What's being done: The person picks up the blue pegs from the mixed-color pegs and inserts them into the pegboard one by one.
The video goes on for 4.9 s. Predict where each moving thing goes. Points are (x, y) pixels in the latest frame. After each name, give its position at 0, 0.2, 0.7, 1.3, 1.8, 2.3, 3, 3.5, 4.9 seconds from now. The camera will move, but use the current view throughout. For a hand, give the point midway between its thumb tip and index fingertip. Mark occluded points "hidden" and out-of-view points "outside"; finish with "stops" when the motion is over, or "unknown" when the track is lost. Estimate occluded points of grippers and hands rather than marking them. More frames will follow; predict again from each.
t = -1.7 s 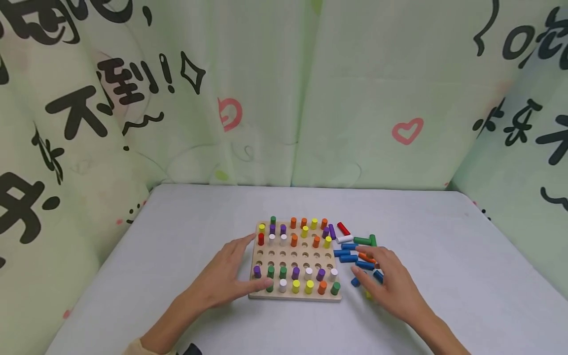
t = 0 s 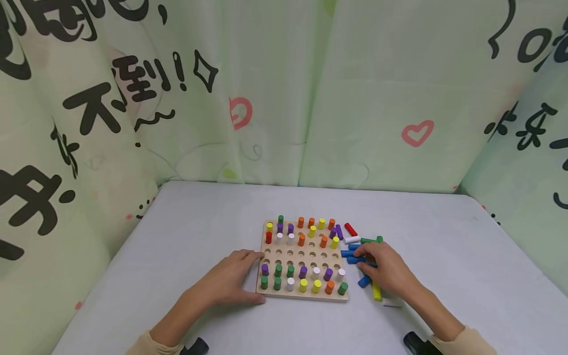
blue cylindrical peg: (355, 260) (355, 259) (355, 257) (353, 247) (338, 245) (326, 242) (311, 239) (302, 237) (278, 249)
right hand: (361, 260) (361, 260) (361, 258) (360, 248) (348, 247) (336, 243) (321, 241) (312, 239) (285, 248)

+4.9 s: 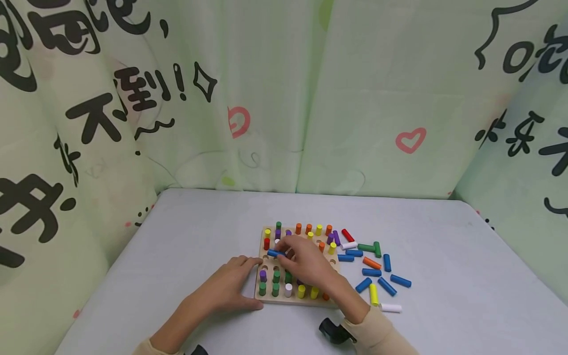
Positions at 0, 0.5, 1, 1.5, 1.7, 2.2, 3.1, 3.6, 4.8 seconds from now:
right hand: (283, 253) (279, 253) (275, 247) (276, 249) (279, 251) (292, 256) (325, 265) (348, 260) (375, 269)

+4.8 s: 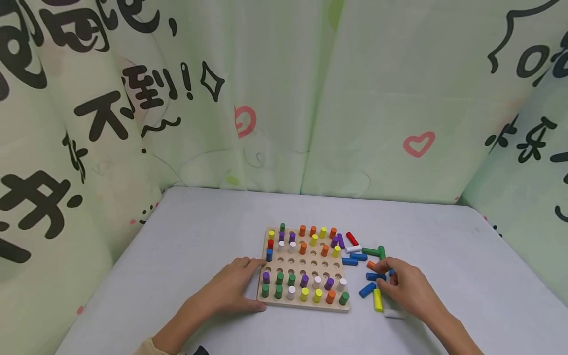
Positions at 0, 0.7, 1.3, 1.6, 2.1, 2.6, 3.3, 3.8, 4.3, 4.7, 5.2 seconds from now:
blue cylindrical peg: (375, 276) (375, 275) (374, 274) (372, 274) (364, 268) (348, 263) (324, 255) (312, 256) (300, 257) (293, 258) (285, 257)
right hand: (380, 274) (376, 274) (376, 272) (375, 272) (368, 267) (354, 263) (331, 256) (319, 256) (308, 256) (300, 257) (293, 256)

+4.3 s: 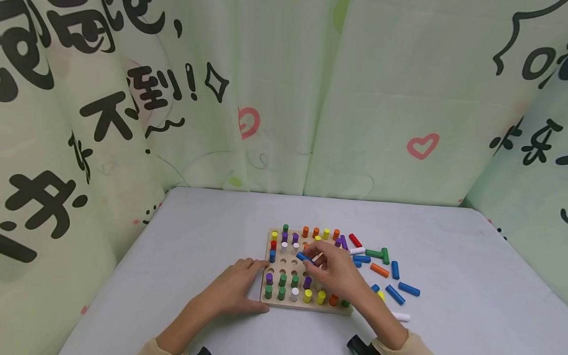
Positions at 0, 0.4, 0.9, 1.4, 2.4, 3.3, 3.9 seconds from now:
blue cylindrical peg: (304, 258) (296, 259) (288, 258) (286, 258) stops
right hand: (311, 258) (304, 258) (296, 257) (293, 253) (303, 253) (339, 251) (355, 256)

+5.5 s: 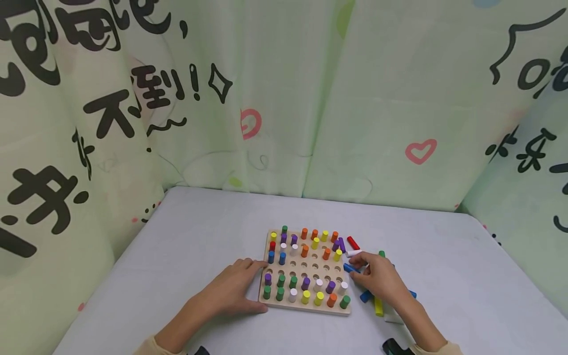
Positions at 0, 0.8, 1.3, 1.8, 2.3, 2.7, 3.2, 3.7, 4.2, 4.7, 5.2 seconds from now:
blue cylindrical peg: (351, 268) (351, 265) (345, 262) (334, 261) (321, 262) (311, 262) (301, 263) (297, 262) stops
right hand: (355, 267) (357, 265) (352, 262) (340, 261) (329, 263) (319, 262) (309, 263) (305, 258) (303, 256) (307, 256) (320, 254)

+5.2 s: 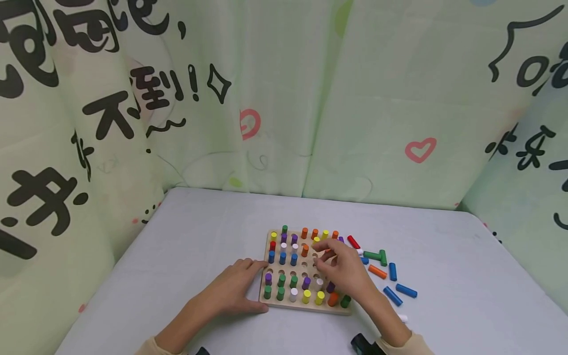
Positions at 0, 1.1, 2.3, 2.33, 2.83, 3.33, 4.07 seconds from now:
right hand: (321, 253) (349, 252) (362, 258) (363, 258) (363, 260) (364, 255) (364, 247)

